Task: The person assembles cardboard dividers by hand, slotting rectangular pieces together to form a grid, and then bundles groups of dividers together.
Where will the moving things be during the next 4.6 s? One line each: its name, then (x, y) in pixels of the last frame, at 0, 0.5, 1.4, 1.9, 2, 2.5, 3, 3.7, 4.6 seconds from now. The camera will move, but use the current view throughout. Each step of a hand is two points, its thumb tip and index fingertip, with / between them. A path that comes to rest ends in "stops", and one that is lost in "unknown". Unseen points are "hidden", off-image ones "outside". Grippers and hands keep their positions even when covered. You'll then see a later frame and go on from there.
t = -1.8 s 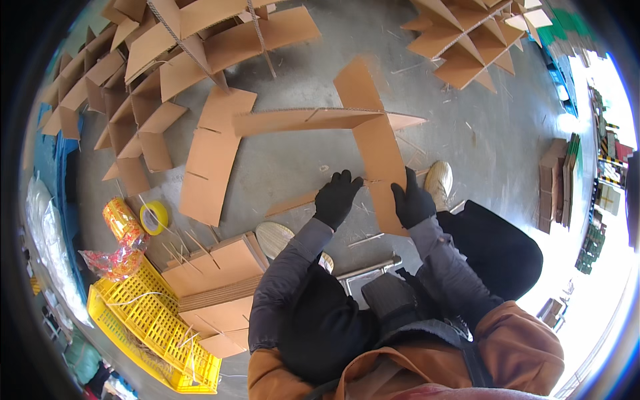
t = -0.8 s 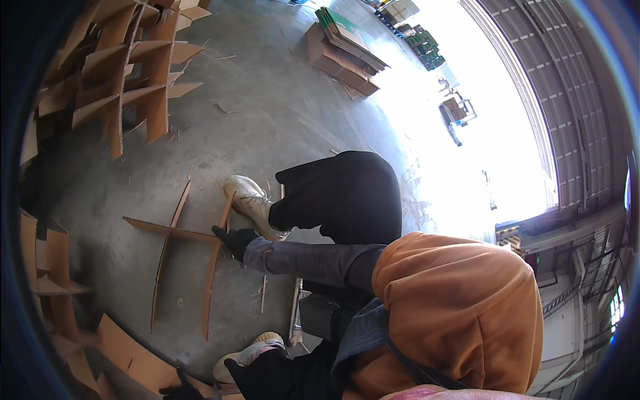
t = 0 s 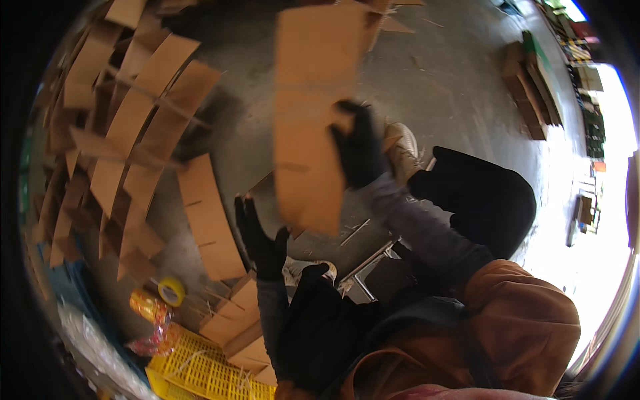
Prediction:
slotted cardboard strip: (324, 150) (301, 165) (301, 165) (301, 165) (301, 165) (301, 165) (318, 164) hidden hidden
slotted cardboard strip: (298, 166) (243, 210) (243, 210) (243, 210) (243, 210) (269, 189) (290, 158) hidden hidden
slotted cardboard strip: (348, 181) (347, 178) (345, 183) (351, 183) (352, 180) (341, 193) (339, 186) hidden hidden
slotted cardboard strip: (314, 120) (309, 181) (307, 189) (303, 190) (303, 182) (294, 193) (281, 193) hidden hidden
slotted cardboard strip: hidden (206, 227) (206, 227) (206, 227) (206, 227) (206, 227) (206, 227) (210, 222) (285, 207)
left hand: (281, 218)/(250, 197) (299, 196)/(273, 182) (320, 217)/(311, 207) (320, 218)/(324, 207) (322, 216)/(324, 206) (280, 188)/(279, 177) (279, 190)/(279, 185) (232, 231)/(193, 230) (270, 210)/(248, 200)
right hand: (336, 128)/(341, 104) (322, 175)/(327, 151) (306, 171)/(303, 149) (305, 180)/(310, 164) (307, 184)/(313, 172) (303, 191)/(306, 181) (291, 193)/(288, 182) outside (290, 203)/(301, 219)

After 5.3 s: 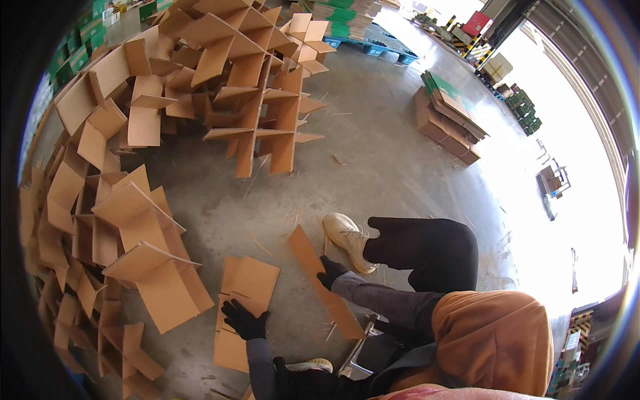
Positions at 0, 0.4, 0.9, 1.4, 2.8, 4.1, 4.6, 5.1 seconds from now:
slotted cardboard strip: (323, 283) (299, 275) (284, 303) (277, 292) (317, 255) (238, 263) (244, 272) (244, 280)
slotted cardboard strip: (248, 305) (253, 309) (272, 322) (262, 312) (279, 254) (196, 282) (215, 289) (218, 296)
slotted cardboard strip: (226, 320) (226, 320) (226, 320) (226, 320) (226, 320) (239, 338) (241, 340) (244, 334)
left hand: (267, 313)/(230, 299) (259, 308)/(250, 301) (281, 308)/(276, 304) (264, 302)/(256, 288) (148, 268)/(129, 249) (261, 303)/(258, 300) (270, 303)/(269, 296) (257, 321)/(246, 315)
right hand: (316, 271)/(322, 260) (301, 266)/(303, 254) (290, 304)/(279, 280) (286, 292)/(272, 270) (331, 267)/(333, 257) (289, 278)/(290, 268) (292, 291)/(295, 283) (286, 284)/(284, 271)

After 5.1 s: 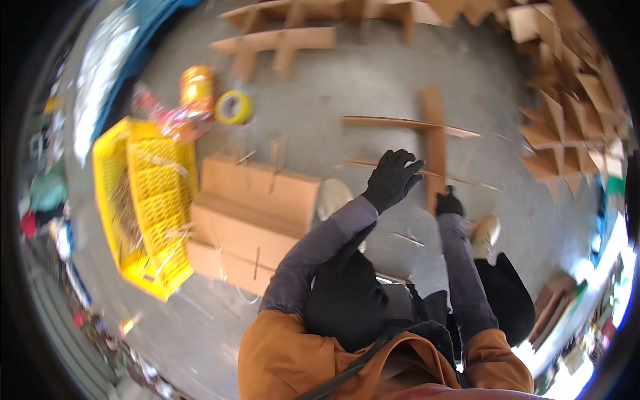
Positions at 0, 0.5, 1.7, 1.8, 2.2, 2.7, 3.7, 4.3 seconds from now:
slotted cardboard strip: (435, 148) (423, 146) (423, 146) (423, 146) (423, 146) (423, 146) (423, 146) (456, 154)
slotted cardboard strip: (410, 124) (390, 124) (390, 124) (390, 124) (390, 124) (390, 124) (390, 124) (433, 137)
slotted cardboard strip: (420, 172) (291, 204) (291, 204) (291, 204) (291, 204) (291, 204) (291, 204) (438, 183)
stack of slotted cardboard strips: (260, 188) (237, 197) (226, 199) (221, 172) (256, 153) (274, 136) (280, 134) (289, 136)
left hand: (410, 174)/(411, 161) (254, 231)/(235, 227) (251, 224)/(233, 221) (254, 224)/(235, 222) (255, 222)/(225, 224) (273, 168)/(252, 156) (271, 164)/(254, 158) (321, 164)/(289, 139)
right hand: (437, 190)/(447, 184) (290, 192)/(304, 168) (288, 183)/(282, 159) (277, 151)/(270, 127) (321, 115)/(301, 99) (269, 96)/(274, 105) (378, 177)/(388, 144) (442, 177)/(442, 164)

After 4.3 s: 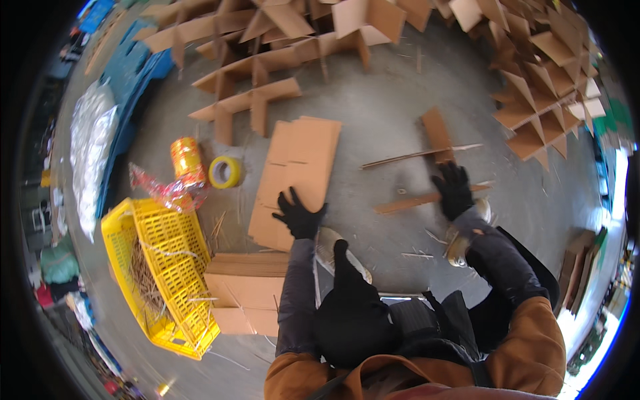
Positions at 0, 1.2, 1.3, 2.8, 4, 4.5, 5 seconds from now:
slotted cardboard strip: (308, 175) (411, 176) (416, 177) hidden hidden hidden hidden
slotted cardboard strip: hidden (314, 179) (314, 179) (430, 222) (448, 197) (444, 175) (435, 183)
slotted cardboard strip: hidden hidden hidden (329, 174) (428, 174) (406, 146) (408, 162)
slotted cardboard strip: hidden hidden hidden hidden (338, 174) (411, 202) (411, 206)
left hand: (325, 205)/(291, 187) (417, 212)/(403, 172) (419, 212)/(406, 172) (327, 193)/(299, 175) (331, 180)/(314, 160) (416, 203)/(418, 201) (324, 187)/(290, 170)
right hand: (438, 190)/(435, 177) (409, 168)/(421, 162) (407, 170)/(418, 161) (429, 211)/(440, 203) (443, 222)/(456, 215) (443, 212)/(451, 210) (436, 220)/(445, 217)

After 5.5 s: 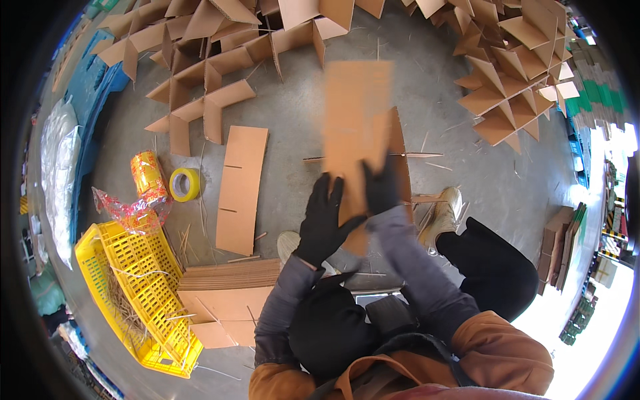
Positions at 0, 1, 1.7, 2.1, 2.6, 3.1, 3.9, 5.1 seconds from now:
slotted cardboard strip: (357, 150) (353, 180) hidden hidden hidden hidden hidden hidden
slotted cardboard strip: (241, 190) (241, 190) (237, 185) (360, 196) (352, 180) (354, 197) (404, 158) (372, 168)
slotted cardboard strip: hidden hidden hidden (234, 193) (309, 194) (314, 199) (371, 138) (340, 160)
slotted cardboard strip: hidden hidden hidden hidden (236, 193) (236, 193) (264, 180) (353, 209)
left hand: (348, 212)/(329, 176) (342, 197)/(332, 174) (267, 206)/(228, 197) (266, 193)/(229, 190) (315, 188)/(316, 179) (322, 198)/(327, 189) (267, 189)/(239, 178) (253, 209)/(219, 204)
right hand: (361, 164)/(377, 148) (350, 170)/(359, 168) unknown

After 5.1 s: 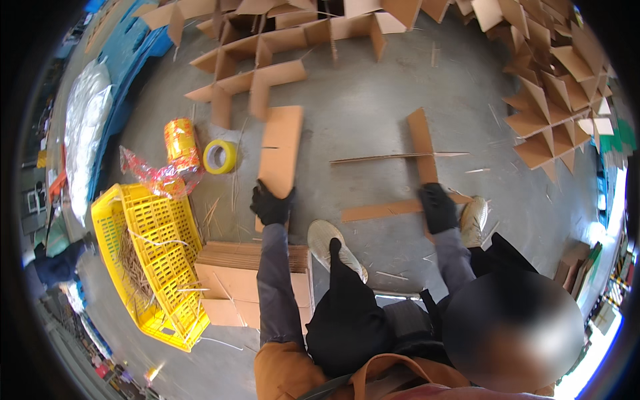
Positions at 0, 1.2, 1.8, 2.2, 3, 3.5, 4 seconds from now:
slotted cardboard strip: (427, 170) (431, 171) (428, 170) (241, 37) hidden hidden hidden
slotted cardboard strip: (403, 207) (420, 205) (404, 206) (282, 170) hidden hidden hidden
slotted cardboard strip: (277, 165) (399, 183) (383, 180) (215, 105) hidden hidden hidden
left hand: (300, 189)/(265, 178) (385, 214)/(382, 207) (328, 211)/(318, 198) (253, 285)/(237, 290) (269, 302)/(256, 303) (264, 289)/(250, 288) (263, 287)/(248, 288)
right hand: (421, 193)/(426, 190) (393, 172)/(404, 167) (382, 185)/(398, 171) (279, 144)/(281, 134) (292, 277)/(289, 242) (295, 289)/(289, 255) (288, 269)/(280, 237)

